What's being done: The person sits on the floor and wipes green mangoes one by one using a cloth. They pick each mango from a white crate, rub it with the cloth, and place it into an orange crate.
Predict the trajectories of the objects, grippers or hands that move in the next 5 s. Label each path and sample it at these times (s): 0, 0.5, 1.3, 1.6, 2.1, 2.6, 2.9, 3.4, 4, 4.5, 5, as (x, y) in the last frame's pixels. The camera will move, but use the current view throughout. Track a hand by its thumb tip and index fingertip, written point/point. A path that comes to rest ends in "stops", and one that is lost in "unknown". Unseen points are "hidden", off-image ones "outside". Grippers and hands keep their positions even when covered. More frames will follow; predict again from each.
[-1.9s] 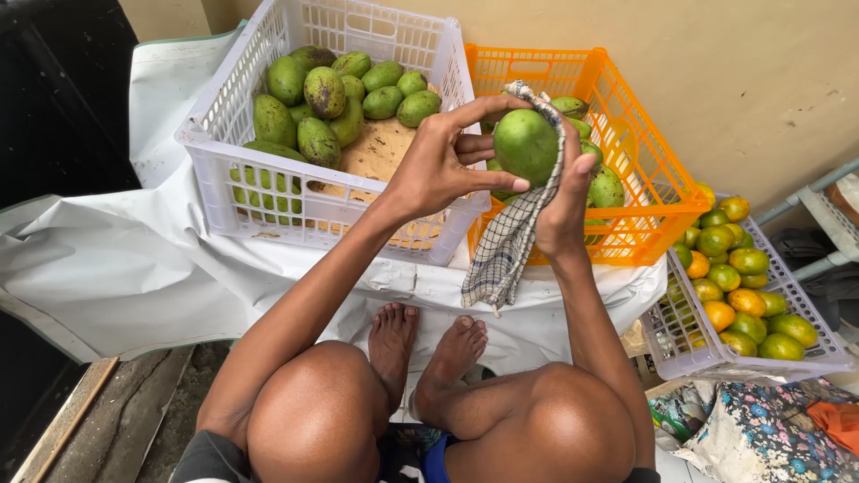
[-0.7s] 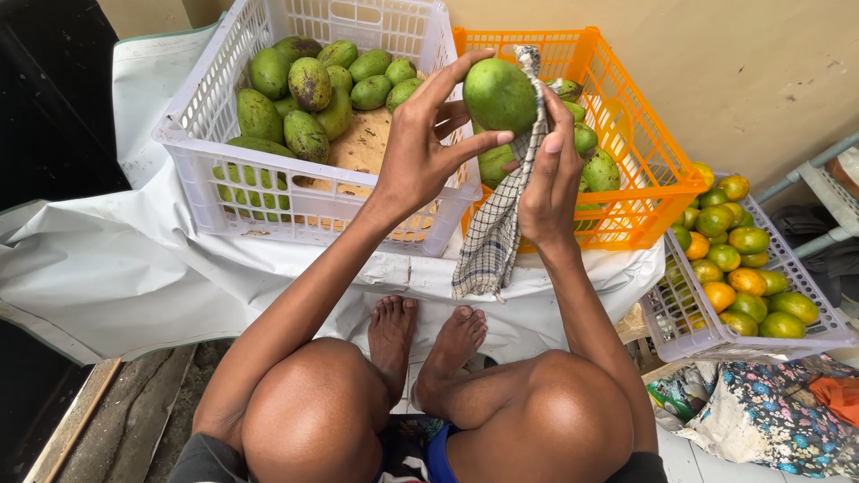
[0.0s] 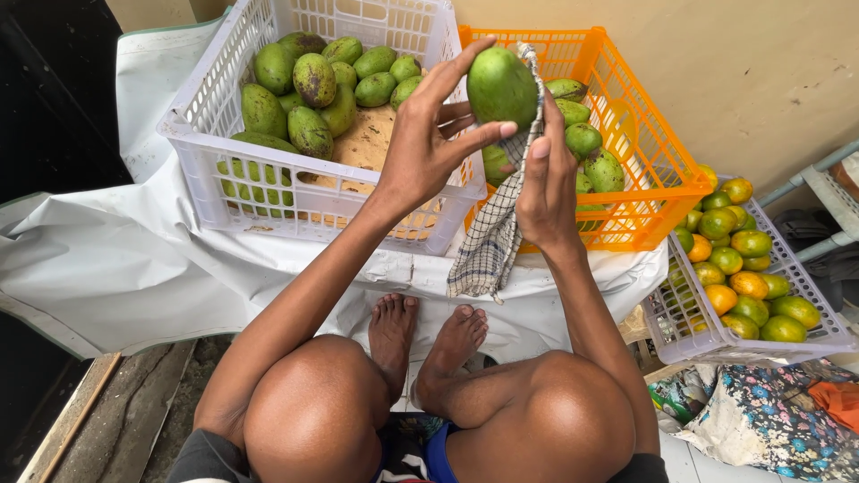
green mango: (502, 89) (497, 128) (498, 129) (526, 137) (509, 98) (520, 145) (522, 109) (487, 77) (523, 116) (513, 98) (519, 101)
checkered cloth: (497, 215) (500, 171) (506, 172) (500, 221) (490, 220) (491, 222) (495, 223) (499, 179) (498, 223) (503, 166) (496, 223)
left hand: (515, 128)/(492, 39) (509, 151)/(484, 127) (504, 159)/(497, 74) (527, 178)/(528, 99) (525, 134)/(508, 66) (524, 183)/(530, 110) (530, 152)/(516, 70) (487, 124)/(477, 42) (532, 158)/(524, 79) (478, 143)/(507, 64) (529, 141)/(512, 62)
right hand: (546, 142)/(539, 87) (499, 182)/(526, 95) (509, 169)/(510, 98) (561, 133)/(543, 91) (539, 146)/(549, 84) (541, 151)/(537, 100) (563, 129)/(559, 99) (490, 173)/(518, 97) (563, 140)/(571, 103) (500, 179)/(505, 106) (554, 146)/(545, 96)

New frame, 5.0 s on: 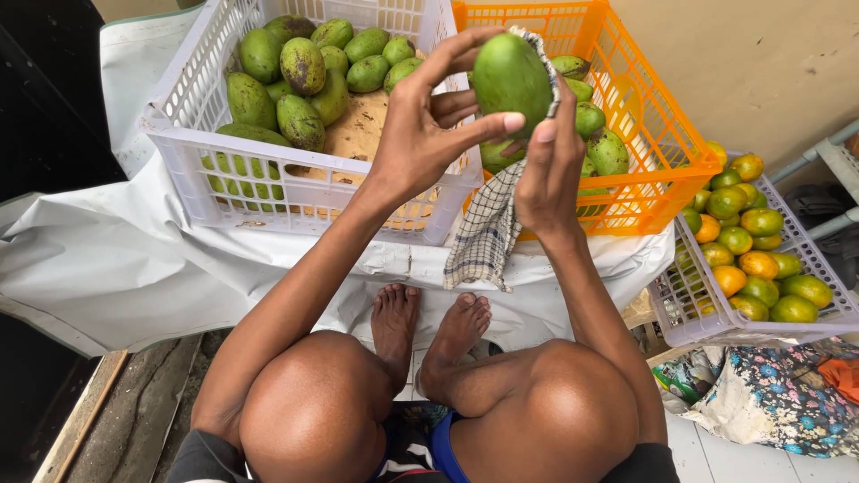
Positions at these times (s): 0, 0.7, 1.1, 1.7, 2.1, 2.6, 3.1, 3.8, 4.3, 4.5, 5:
green mango: (511, 81) (512, 128) (506, 76) (497, 122) (518, 101) (482, 62) (508, 127) (520, 94) (488, 68) (495, 79) (501, 77)
checkered cloth: (491, 212) (488, 215) (482, 212) (484, 214) (490, 212) (496, 151) (480, 215) (493, 208) (492, 193) (496, 184) (498, 185)
left hand: (523, 123)/(503, 38) (514, 167)/(512, 86) (521, 116)/(493, 33) (511, 146)/(507, 78) (525, 143)/(520, 61) (493, 109)/(474, 24) (512, 163)/(506, 89) (530, 132)/(506, 52) (511, 95)/(487, 38) (517, 105)/(487, 55) (517, 99)/(468, 81)
right hand: (549, 128)/(540, 74) (532, 138)/(527, 77) (539, 126)/(546, 70) (503, 150)/(515, 77) (556, 122)/(538, 84) (493, 161)/(519, 81) (529, 142)/(523, 79) (587, 107)/(567, 86) (515, 121)/(557, 69) (491, 120)/(569, 61) (511, 121)/(575, 69)

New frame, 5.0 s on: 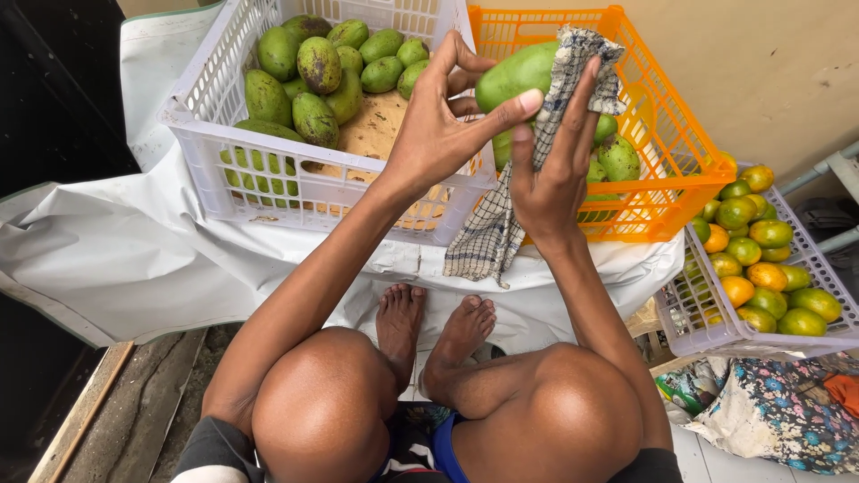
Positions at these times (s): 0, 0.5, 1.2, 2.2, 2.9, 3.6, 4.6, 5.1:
green mango: (519, 81) (521, 79) (523, 136) (514, 62) (546, 113) (530, 78) (523, 131) (519, 77)
checkered cloth: (510, 188) (512, 173) (504, 207) (499, 189) (515, 206) (517, 192) (497, 214) (513, 199)
left hand: (534, 103)/(485, 84) (528, 120)/(528, 66) (532, 170)/(526, 119) (525, 121)/(499, 55) (542, 169)/(541, 64) (542, 131)/(514, 34) (515, 171)/(523, 108) (535, 130)/(504, 36)
right hand: (525, 125)/(591, 75) (493, 141)/(571, 77) (562, 120)/(540, 93) (520, 154)/(561, 64) (616, 87)/(574, 63) (589, 87)/(513, 102) (557, 126)/(534, 88) (596, 103)/(545, 145)

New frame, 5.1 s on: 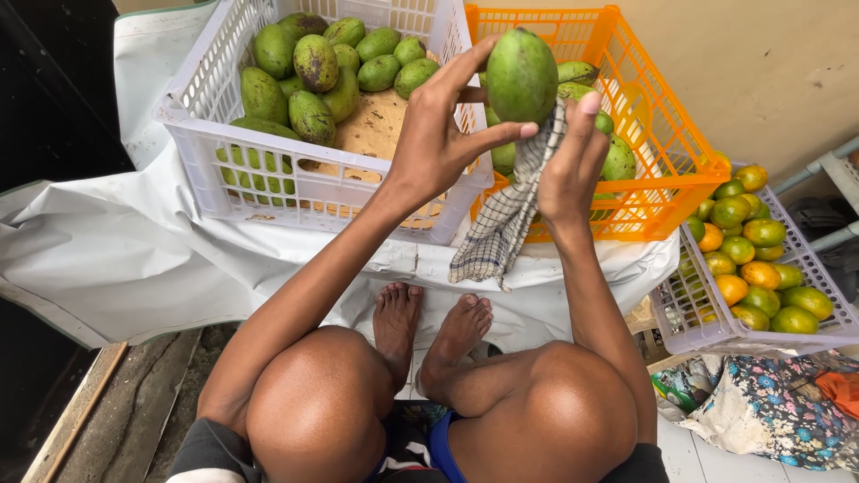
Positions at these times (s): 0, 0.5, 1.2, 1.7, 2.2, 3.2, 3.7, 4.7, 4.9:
green mango: (521, 76) (524, 100) (548, 111) (524, 127) (517, 126) stops
checkered cloth: (513, 199) (574, 196) (564, 213) stops
left hand: (534, 130)/(505, 35) (524, 150)/(524, 64) (526, 93)/(531, 102) (489, 148)/(508, 115) (380, 51)/(398, 35) (320, 179)/(292, 150) (335, 184)/(313, 151) (326, 163)/(312, 127) (326, 161)/(313, 124)
right hand: (596, 104)/(545, 145) (654, 99)/(630, 141) (591, 110)/(598, 148) (595, 109)/(602, 149) (593, 114)/(601, 151) (596, 101)/(596, 155) (596, 103)/(595, 154) (586, 113)/(606, 158) (587, 114)/(605, 154)

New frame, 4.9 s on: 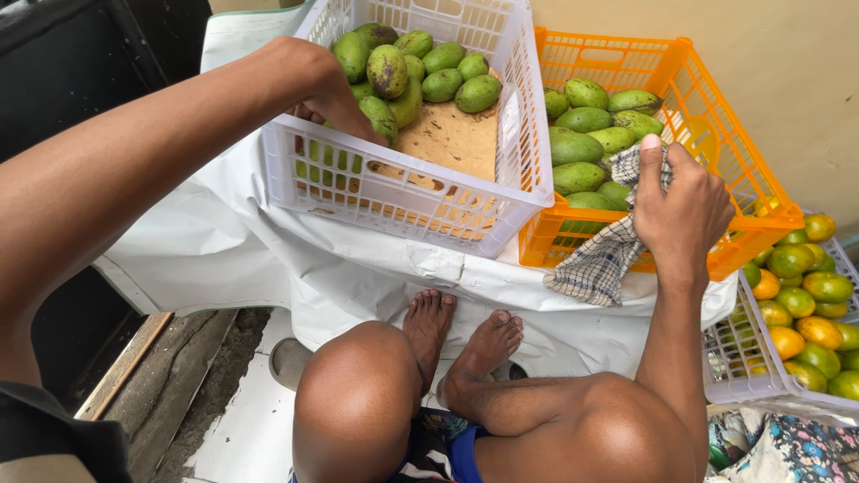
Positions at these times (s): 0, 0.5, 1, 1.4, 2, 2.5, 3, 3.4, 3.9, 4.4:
checkered cloth: (611, 241) (615, 243) (614, 240) (636, 215) (630, 191) (630, 165) (625, 174) (630, 172) (632, 162) (633, 170)
elongated green mango: (326, 169) (329, 170) (334, 158) (475, 2) (603, 125) (612, 108) (614, 115) (631, 96) (614, 74) (637, 103)
left hand: (390, 163)/(379, 127) (397, 157)/(385, 120) (395, 146)/(387, 106) outside/(495, 1) (614, 100)/(594, 117) (634, 132)/(605, 94) (631, 144)/(596, 102) (620, 122)/(615, 80) (600, 74)/(606, 72) (626, 143)/(636, 68)
right hand: (650, 141)/(663, 182) (653, 138)/(666, 180) (644, 141)/(669, 181) (706, 141)/(697, 148) (674, 118)/(657, 109) (630, 157)/(657, 68) (578, 154)/(647, 87) (618, 141)/(658, 83) (611, 142)/(650, 104) (598, 144)/(642, 124)

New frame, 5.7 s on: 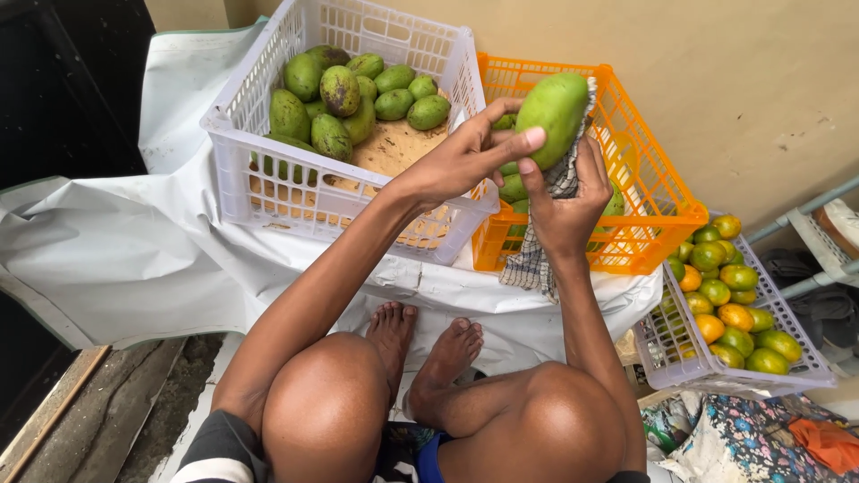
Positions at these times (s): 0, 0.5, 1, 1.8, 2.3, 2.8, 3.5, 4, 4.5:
elongated green mango: (550, 121) (541, 115) (537, 115) (529, 105) (533, 116) (544, 119) (527, 112) (535, 121) (523, 123)
left hand: (539, 139)/(543, 111) (545, 156)/(529, 94) (540, 150)/(537, 98) (529, 127)/(511, 88) (544, 142)/(545, 101) (541, 144)/(537, 103) (537, 150)/(514, 95) (543, 155)/(520, 104) (536, 153)/(517, 96)
right hand: (529, 162)/(563, 123) (518, 153)/(547, 148) (516, 156)/(553, 143) (528, 148)/(564, 121) (511, 157)/(559, 131) (520, 154)/(556, 131) (600, 137)/(582, 136) (616, 132)/(592, 161) (541, 157)/(581, 102)

